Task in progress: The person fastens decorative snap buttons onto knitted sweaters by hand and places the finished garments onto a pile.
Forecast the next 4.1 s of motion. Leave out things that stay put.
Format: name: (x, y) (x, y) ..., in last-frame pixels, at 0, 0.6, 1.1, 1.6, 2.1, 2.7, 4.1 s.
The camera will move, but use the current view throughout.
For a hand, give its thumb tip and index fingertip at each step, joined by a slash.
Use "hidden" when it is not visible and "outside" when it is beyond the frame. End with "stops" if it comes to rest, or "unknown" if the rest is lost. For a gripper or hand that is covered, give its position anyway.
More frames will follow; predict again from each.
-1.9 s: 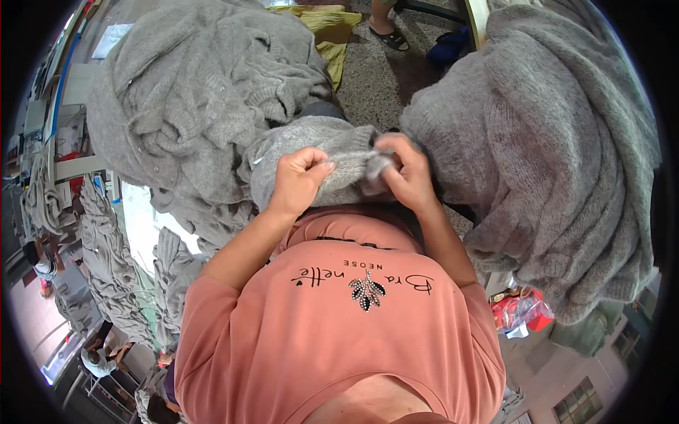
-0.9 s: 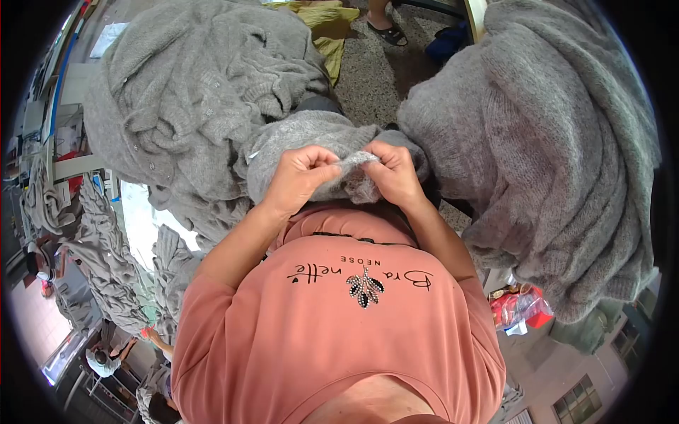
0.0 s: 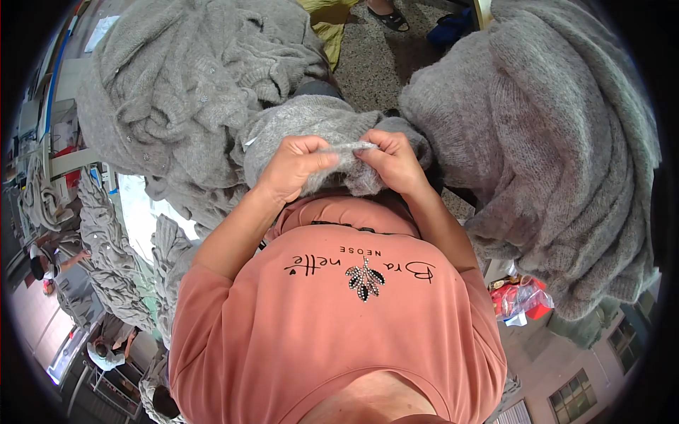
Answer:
grey knitted sweater: (329, 144) (332, 138) (328, 132) (333, 134) (331, 132) (324, 131) (319, 131)
left hand: (333, 156)/(336, 158) (284, 113)/(295, 99) (245, 99)/(255, 88) (343, 145)/(349, 135) (349, 153)/(353, 152) (349, 158)/(348, 155) (329, 155)/(332, 152)
right hand: (357, 153)/(356, 157) (389, 147)/(386, 141) (394, 144)/(392, 124) (365, 204)/(354, 183) (369, 170)/(366, 161) (364, 166)/(357, 153) (356, 139)/(352, 139)

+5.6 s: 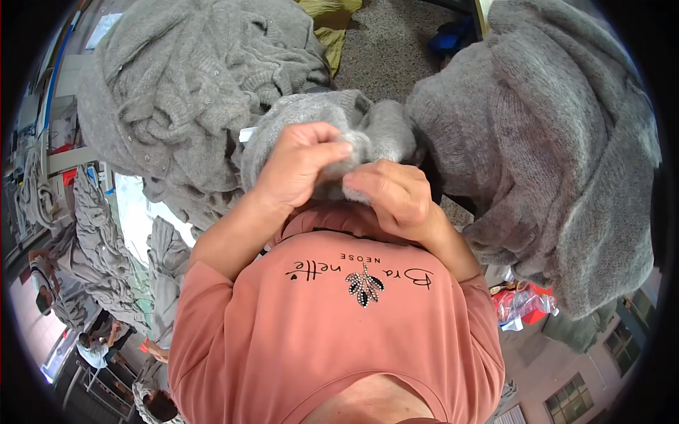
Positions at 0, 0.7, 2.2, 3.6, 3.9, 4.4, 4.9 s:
grey knitted sweater: (327, 136) (319, 133) (308, 131) (144, 165) (25, 233) (104, 123) (167, 90)
left hand: (342, 145)/(346, 144) (332, 165)/(332, 167) (328, 154)/(324, 156) (30, 218)/(30, 225) unknown
right hand: (371, 189)/(361, 179) (353, 174)/(346, 169) (346, 168)/(344, 164) (355, 198)/(349, 186) (340, 198)/(334, 192) (350, 197)/(350, 191) (330, 175)/(332, 167)

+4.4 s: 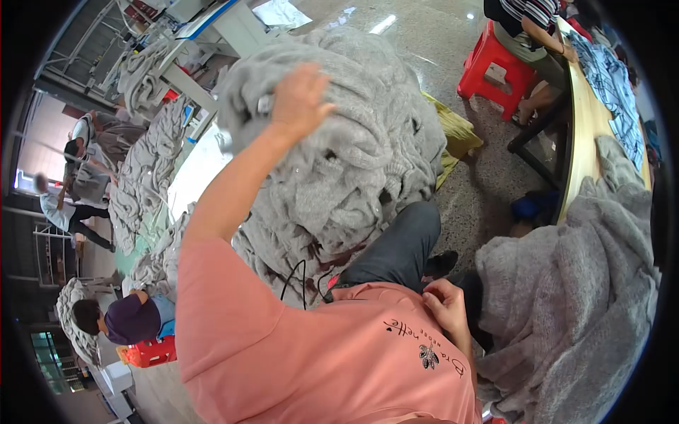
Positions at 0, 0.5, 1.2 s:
grey knitted sweater: (297, 106) (321, 118) (327, 97)
left hand: (336, 107)/(326, 76) (349, 157)/(339, 149) (325, 89)/(321, 73)
right hand: (426, 296)/(428, 292) (420, 274)/(424, 269) (429, 283)/(434, 280)

